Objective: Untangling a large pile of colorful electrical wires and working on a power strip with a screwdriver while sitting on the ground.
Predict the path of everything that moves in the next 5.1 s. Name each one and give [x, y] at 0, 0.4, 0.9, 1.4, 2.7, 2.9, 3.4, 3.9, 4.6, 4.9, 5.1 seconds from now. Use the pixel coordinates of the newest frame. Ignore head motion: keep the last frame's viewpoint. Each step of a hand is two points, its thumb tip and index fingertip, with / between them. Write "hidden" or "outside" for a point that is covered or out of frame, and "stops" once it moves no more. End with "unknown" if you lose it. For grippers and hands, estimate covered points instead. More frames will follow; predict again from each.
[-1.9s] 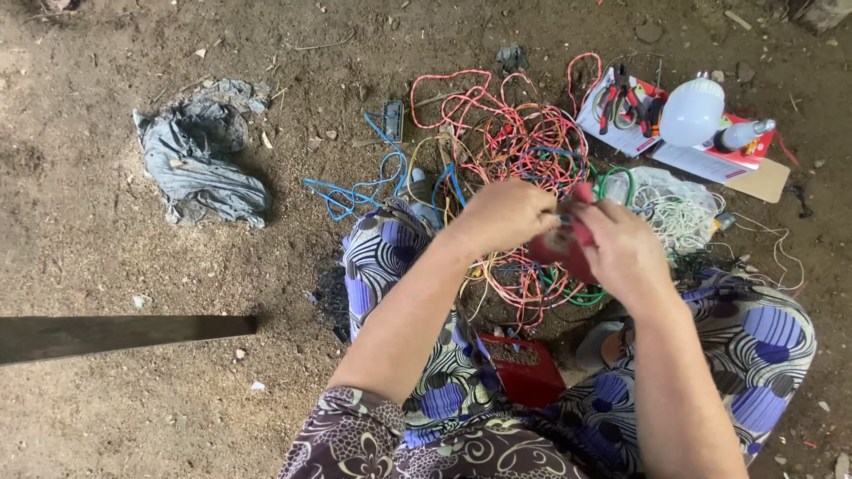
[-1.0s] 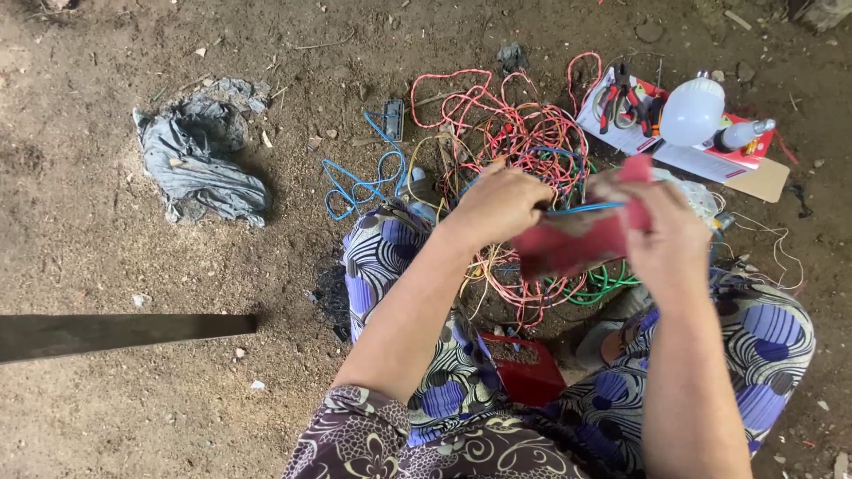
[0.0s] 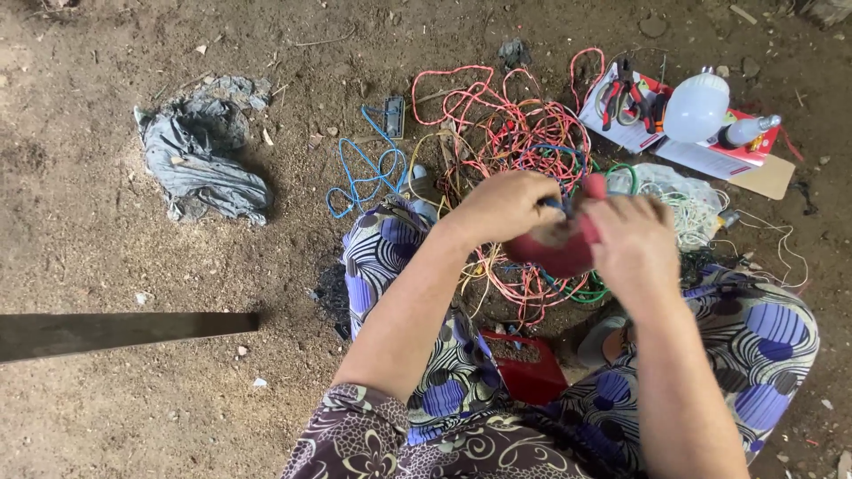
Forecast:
blue electrical wire: [556, 205] [585, 156] [584, 219] [573, 226] [555, 224] [565, 224] [550, 242] [562, 228] [574, 244] stops
stained red cloth: [562, 242] [614, 210] [603, 225] [572, 300] [571, 253] [572, 267] [554, 270] [573, 237] [568, 273] [582, 281] [590, 283]
left hand: [556, 205]/[557, 207] [560, 182]/[550, 180] [554, 232]/[552, 240] [565, 214]/[563, 203] [548, 226]/[551, 231] [538, 220]/[536, 222] [533, 241]/[526, 243] [550, 220]/[552, 219] [560, 246]/[560, 240] [559, 242]/[548, 252] [553, 247]/[533, 248]
right hand: [584, 221]/[582, 205] [635, 213]/[644, 196] [614, 217]/[612, 180] [595, 256]/[587, 233] [568, 243]/[562, 216] [594, 241]/[591, 191] [565, 260]/[552, 230] [576, 240]/[565, 214] [586, 256]/[581, 208] [614, 273]/[605, 202] [613, 273]/[599, 213]

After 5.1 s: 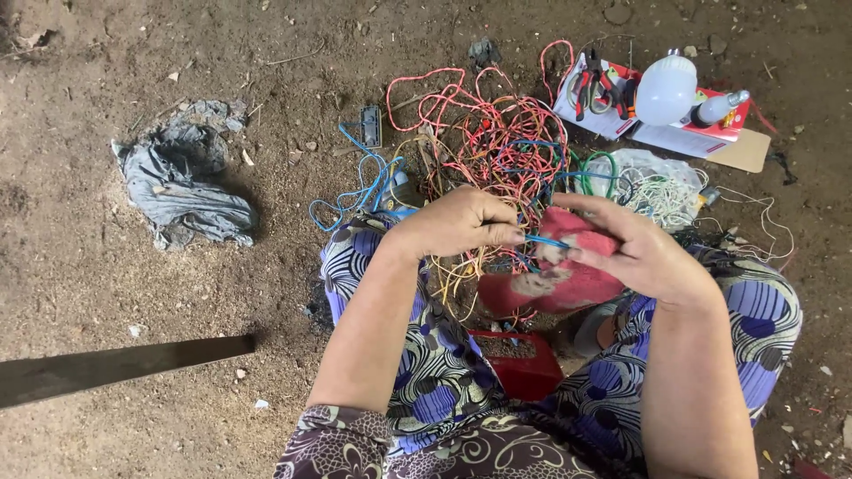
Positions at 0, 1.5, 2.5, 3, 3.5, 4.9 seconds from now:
blue electrical wire: [541, 239] [522, 218] [528, 200] [397, 184] [500, 235] [511, 180]
stained red cloth: [556, 273] [529, 252] [556, 250] [527, 273] [535, 294] [571, 261]
left hand: [517, 241]/[498, 244] [516, 212]/[511, 223] [493, 207]/[496, 214] [502, 245]/[498, 247] [489, 233]/[487, 231] [493, 202]/[485, 198]
right hand: [578, 261]/[558, 204] [531, 243]/[524, 210] [572, 220]/[562, 194] [503, 253]/[496, 214] [515, 261]/[506, 213] [577, 212]/[567, 183]

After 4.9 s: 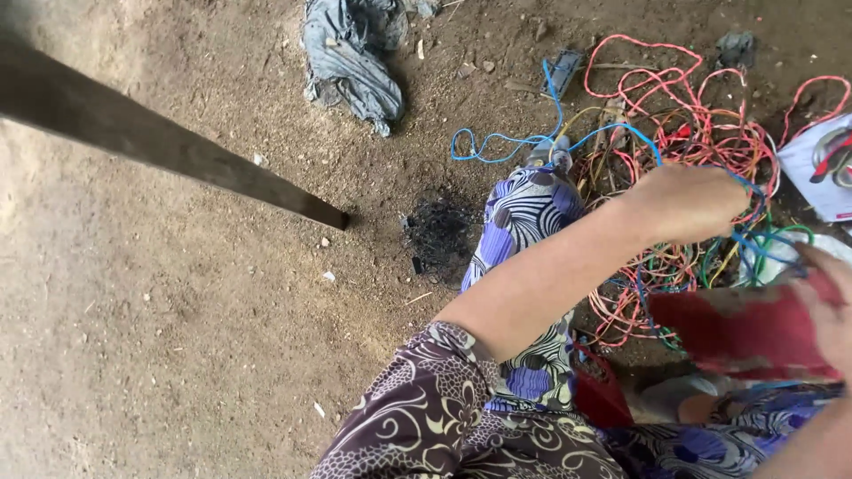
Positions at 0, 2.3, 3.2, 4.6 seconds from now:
blue electrical wire: [739, 213] [768, 257] [730, 263] [699, 119]
stained red cloth: [745, 330] outside [732, 292] [736, 295]
left hand: [714, 228]/[704, 219] [777, 255]/[755, 254] [740, 264]/[731, 266] [663, 76]/[667, 66]
right hand: [792, 285]/[802, 248] outside [742, 273]/[767, 231] [765, 270]/[814, 233]

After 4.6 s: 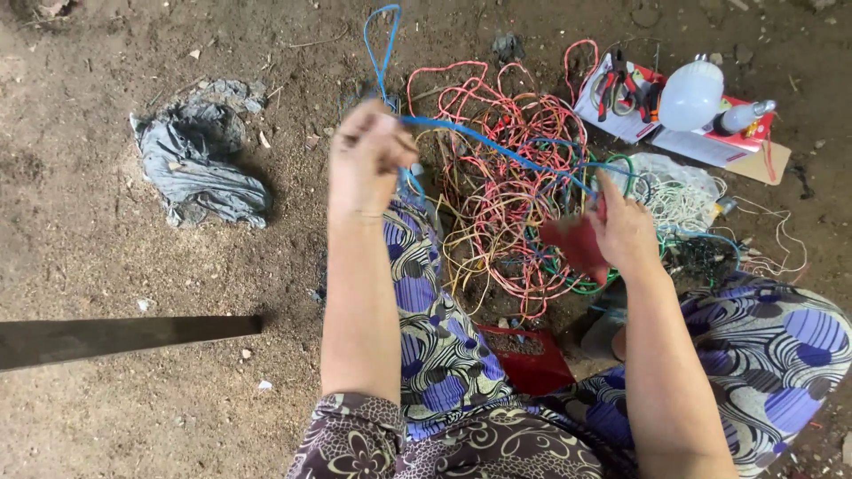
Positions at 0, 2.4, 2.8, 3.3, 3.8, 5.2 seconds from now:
blue electrical wire: [459, 130] [396, 180] outside outside [343, 75] [390, 95]
stained red cloth: [579, 242] hidden [588, 204] [594, 201] [580, 193] [538, 244]
left hand: [390, 121]/[386, 114] [407, 200]/[433, 177] outside unknown

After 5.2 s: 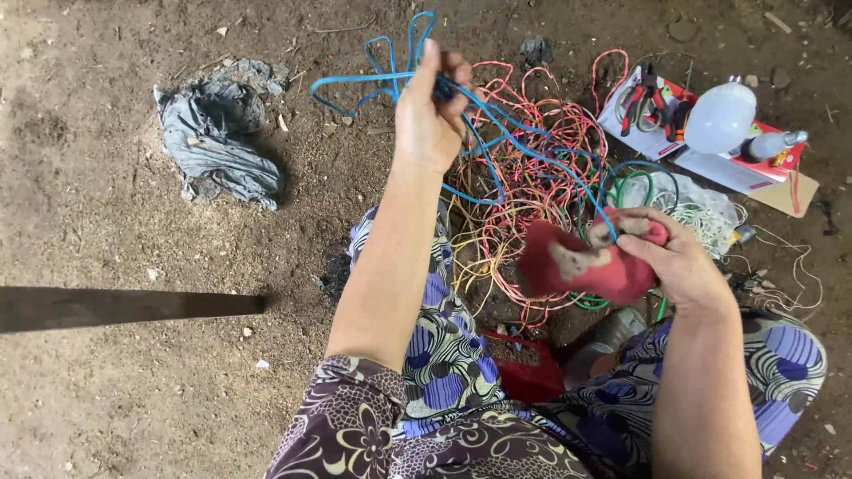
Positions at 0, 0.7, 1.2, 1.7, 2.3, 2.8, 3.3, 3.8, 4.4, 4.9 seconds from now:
blue electrical wire: [459, 93] [575, 190] [519, 110] [511, 117] [550, 151] [467, 130] [463, 123] [562, 214] [505, 138] [379, 137]
stained red cloth: [588, 263] [569, 267] [609, 253] [700, 188] [560, 260] [578, 262] [598, 248] [560, 261] [602, 225] [622, 232]
left hand: [432, 50]/[453, 62] [608, 224]/[604, 201] [533, 131]/[533, 125] [522, 128]/[527, 123] [563, 163]/[568, 170] [448, 82]/[454, 89] [484, 127]/[483, 129] [562, 249]/[554, 221] [509, 143]/[505, 145] [346, 71]/[353, 80]
right hand: [624, 244]/[619, 212] [589, 235]/[601, 221] [671, 214]/[659, 193] [784, 221]/[776, 185] [593, 243]/[582, 230] [587, 255]/[588, 248] [616, 238]/[616, 232] [570, 246]/[579, 234] [613, 224]/[626, 218] [634, 227]/[642, 215]

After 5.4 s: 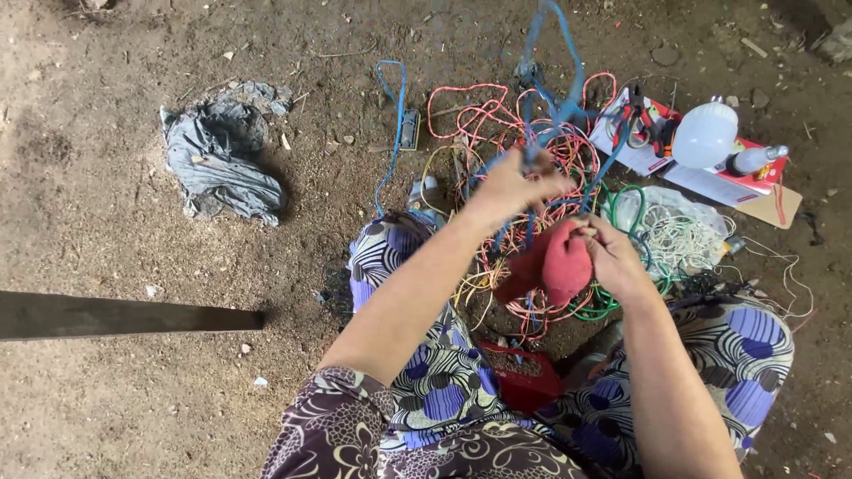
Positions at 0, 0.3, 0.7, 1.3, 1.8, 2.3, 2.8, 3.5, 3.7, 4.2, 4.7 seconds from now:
blue electrical wire: [539, 149] [559, 184] [391, 135] [514, 148] [568, 211] [539, 172] [556, 180] [563, 240] [526, 168] [470, 121] [549, 196]
stained red cloth: [559, 263] [544, 277] [585, 265] [558, 288] [599, 241] [612, 237] [589, 221] [603, 216] [622, 234] [669, 265] [627, 264]
left hand: [570, 184]/[551, 166] [573, 189]/[565, 191] [358, 76]/[379, 94] [530, 169]/[518, 170] [579, 248]/[564, 234] [538, 189]/[538, 183] [558, 188]/[560, 192] [535, 245]/[525, 246] [492, 176]/[494, 189] [469, 126]/[465, 127] [535, 204]/[510, 208]
right hand: [580, 237]/[571, 223] [558, 252]/[556, 235] [588, 254]/[595, 242] [555, 268]/[552, 258] [611, 225]/[615, 216] [628, 238]/[644, 217] [602, 219]/[613, 191] [637, 215]/[629, 202] [655, 222]/[648, 201] [699, 236]/[686, 213] [669, 237]/[652, 238]

